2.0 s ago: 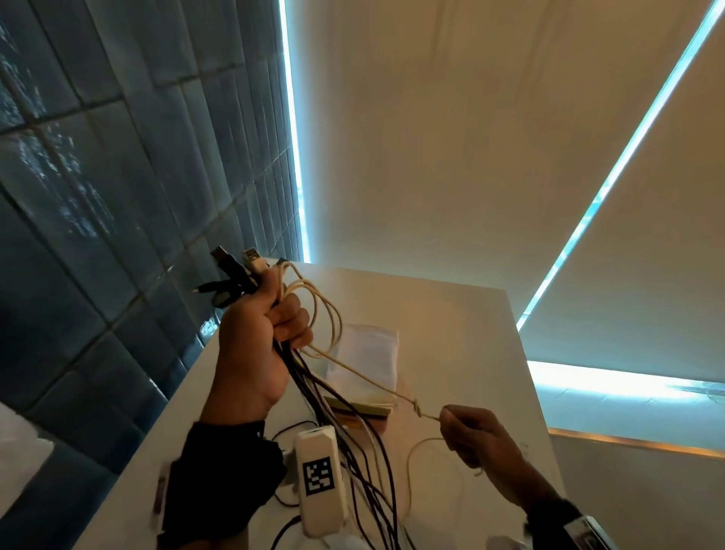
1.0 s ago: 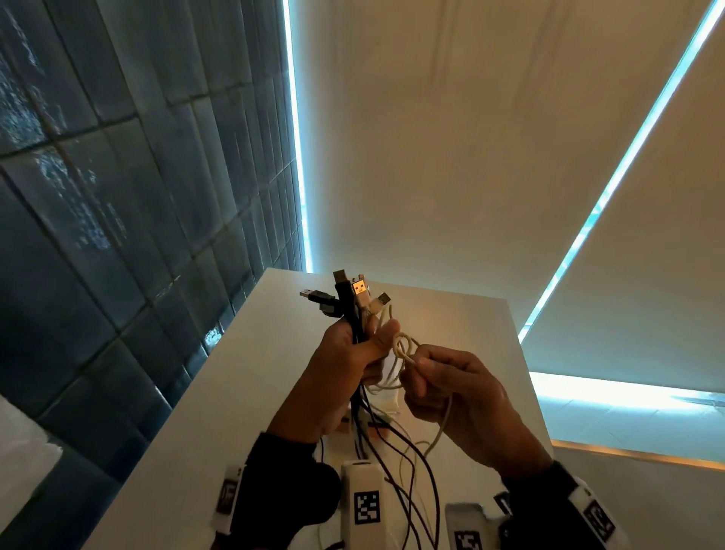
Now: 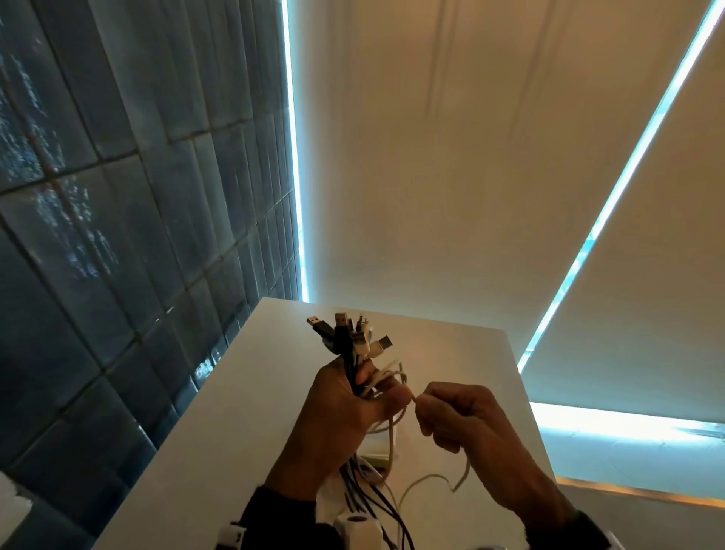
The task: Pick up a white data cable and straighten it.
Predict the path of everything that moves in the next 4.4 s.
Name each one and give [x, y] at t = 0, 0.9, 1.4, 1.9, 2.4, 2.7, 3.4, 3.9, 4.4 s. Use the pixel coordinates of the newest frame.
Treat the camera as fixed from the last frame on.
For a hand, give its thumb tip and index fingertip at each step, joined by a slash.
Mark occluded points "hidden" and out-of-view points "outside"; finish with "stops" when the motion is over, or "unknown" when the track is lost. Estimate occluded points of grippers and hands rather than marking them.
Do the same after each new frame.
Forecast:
bundle of black and white data cables: [362, 391] [357, 390] [362, 390] [360, 395] [363, 397] [371, 405] [371, 401] [379, 407] [367, 399]
left hand: [408, 389]/[385, 393] [393, 392]/[378, 389] [390, 384]/[383, 369] [388, 387]/[388, 387] [403, 411]/[389, 396] [404, 417]/[390, 413] [399, 412]/[392, 406] [403, 426]/[403, 422] [396, 412]/[384, 412]
right hand: [419, 399]/[424, 436] [456, 355]/[464, 359] [391, 396]/[392, 408] [400, 417]/[400, 410] [387, 423]/[399, 429] [403, 426]/[403, 425] [441, 401]/[452, 432] [472, 380]/[439, 364] [407, 387]/[408, 405]

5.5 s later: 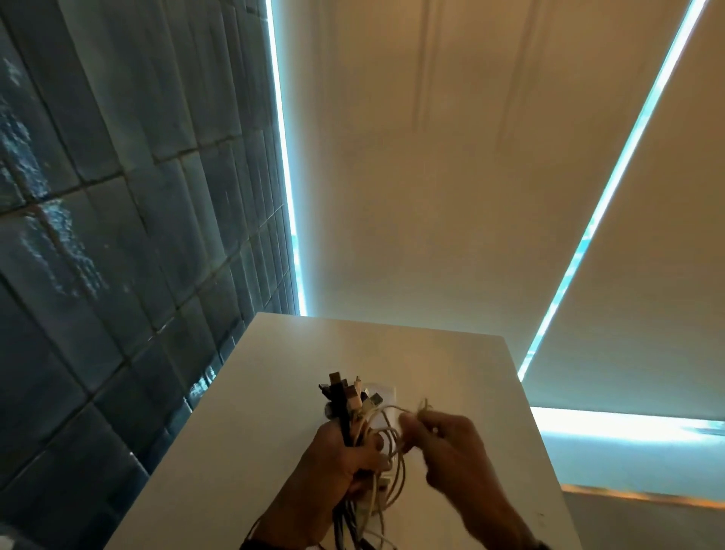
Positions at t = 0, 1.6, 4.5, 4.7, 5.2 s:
bundle of black and white data cables: [356, 437] [318, 453] hidden [327, 450] [296, 447]
left hand: [387, 460]/[380, 453] [348, 419]/[331, 440] unknown
right hand: [401, 410]/[397, 445] [638, 439]/[644, 460] unknown

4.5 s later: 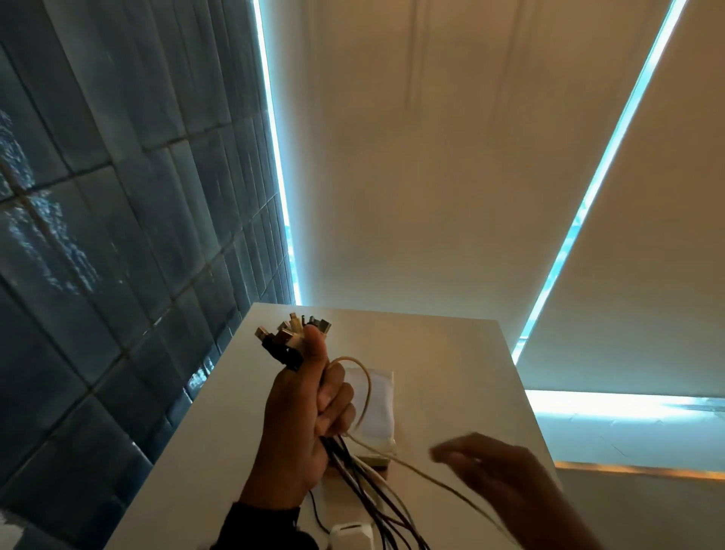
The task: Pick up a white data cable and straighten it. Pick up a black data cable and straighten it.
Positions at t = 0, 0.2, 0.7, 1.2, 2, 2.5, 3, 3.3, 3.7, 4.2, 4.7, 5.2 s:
bundle of black and white data cables: hidden [329, 426] [299, 425] [383, 394] hidden hidden hidden [343, 390] [351, 391] [334, 388] [392, 353] [343, 342]
black data cable: [315, 510] [315, 510] [315, 510] [315, 510] [315, 510] [347, 471] [371, 442] [382, 427] [393, 454] hidden hidden hidden

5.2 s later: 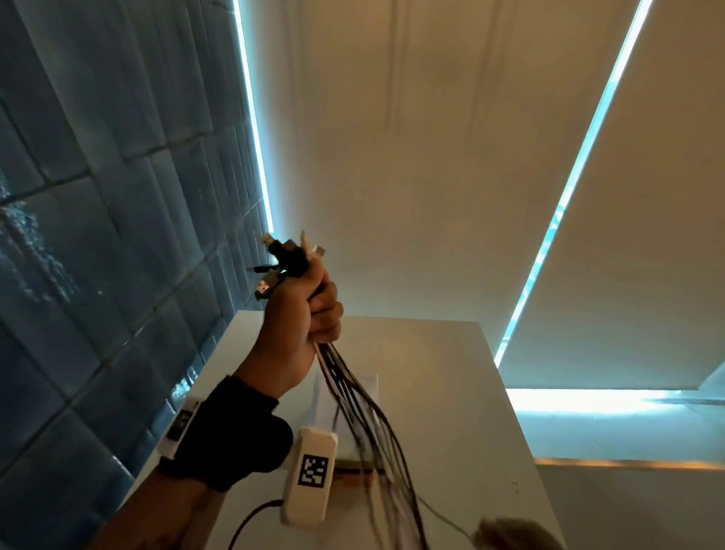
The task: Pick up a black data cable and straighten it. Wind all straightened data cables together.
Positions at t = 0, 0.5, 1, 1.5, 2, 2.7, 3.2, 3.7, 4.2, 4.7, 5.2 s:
bundle of black and white data cables: [323, 346] [365, 343] [318, 373] [408, 414] [400, 413] [356, 398] [351, 396] [318, 390] [300, 406] [336, 428] [359, 452]
left hand: [320, 254]/[319, 284] [364, 267]/[377, 297] [318, 291]/[320, 314] [443, 423]/[449, 420] [453, 429]/[440, 449] [379, 357]/[354, 412] [357, 340]/[375, 378] [341, 327]/[327, 368] [316, 341]/[300, 388] [394, 418]/[365, 417] [407, 461]/[416, 432]

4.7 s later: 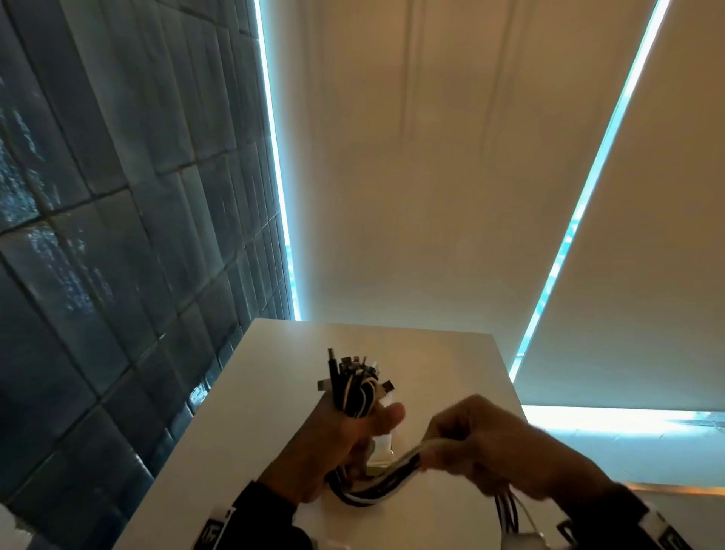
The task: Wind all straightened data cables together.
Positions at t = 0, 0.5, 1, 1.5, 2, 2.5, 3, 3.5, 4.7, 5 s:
bundle of black and white data cables: [356, 420] [377, 441] [362, 426] [366, 429] [359, 403] [325, 389] [329, 406] [378, 424] [336, 414] [362, 400]
left hand: [408, 411]/[382, 412] [421, 449]/[428, 426] [406, 390]/[392, 426] [416, 395]/[393, 421] [380, 367]/[400, 391] [324, 346]/[332, 361] [360, 364]/[346, 388] [422, 435]/[418, 414] [360, 371]/[355, 398] [383, 348]/[388, 377]
right hand: [418, 454]/[425, 470] [403, 399]/[418, 391] [435, 373]/[415, 394] [462, 385]/[447, 391] [371, 425]/[355, 376] [378, 450]/[381, 475] [446, 467]/[476, 471] [399, 384]/[407, 387] [449, 401]/[435, 419] [393, 388]/[381, 381]

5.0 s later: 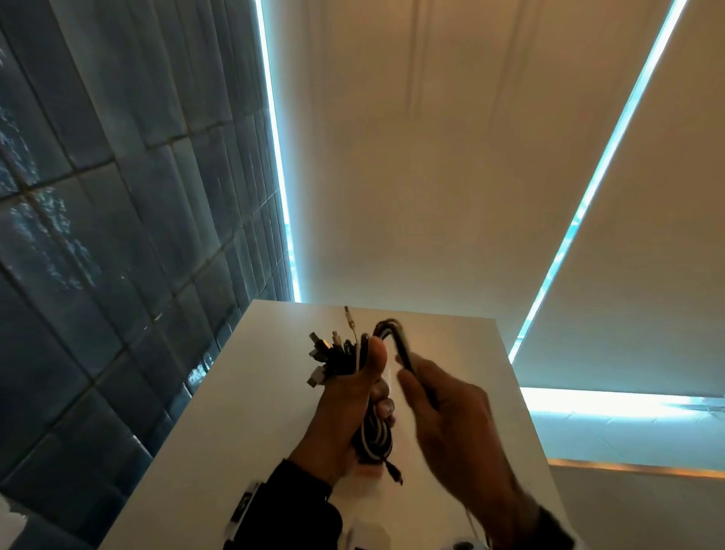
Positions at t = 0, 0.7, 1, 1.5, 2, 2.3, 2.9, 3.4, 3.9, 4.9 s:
bundle of black and white data cables: [362, 397] [283, 340] [331, 348] [324, 377] [363, 410] [363, 416] [325, 411] [372, 443] [347, 433] [330, 373]
left hand: [387, 343]/[391, 371] [304, 307]/[282, 324] [366, 320]/[345, 324] [354, 342]/[330, 355] [401, 409]/[406, 402] [409, 417]/[408, 406] [372, 407]/[355, 414] [424, 431]/[404, 425] [350, 371]/[387, 382] [364, 359]/[345, 362]
right hand: [396, 384]/[383, 377] [407, 466]/[403, 490] [414, 360]/[354, 402] [375, 422]/[384, 469] [403, 374]/[410, 403] [387, 372]/[392, 390] [435, 372]/[447, 406] [381, 331]/[386, 357] [358, 392]/[354, 400] [392, 322]/[376, 285]

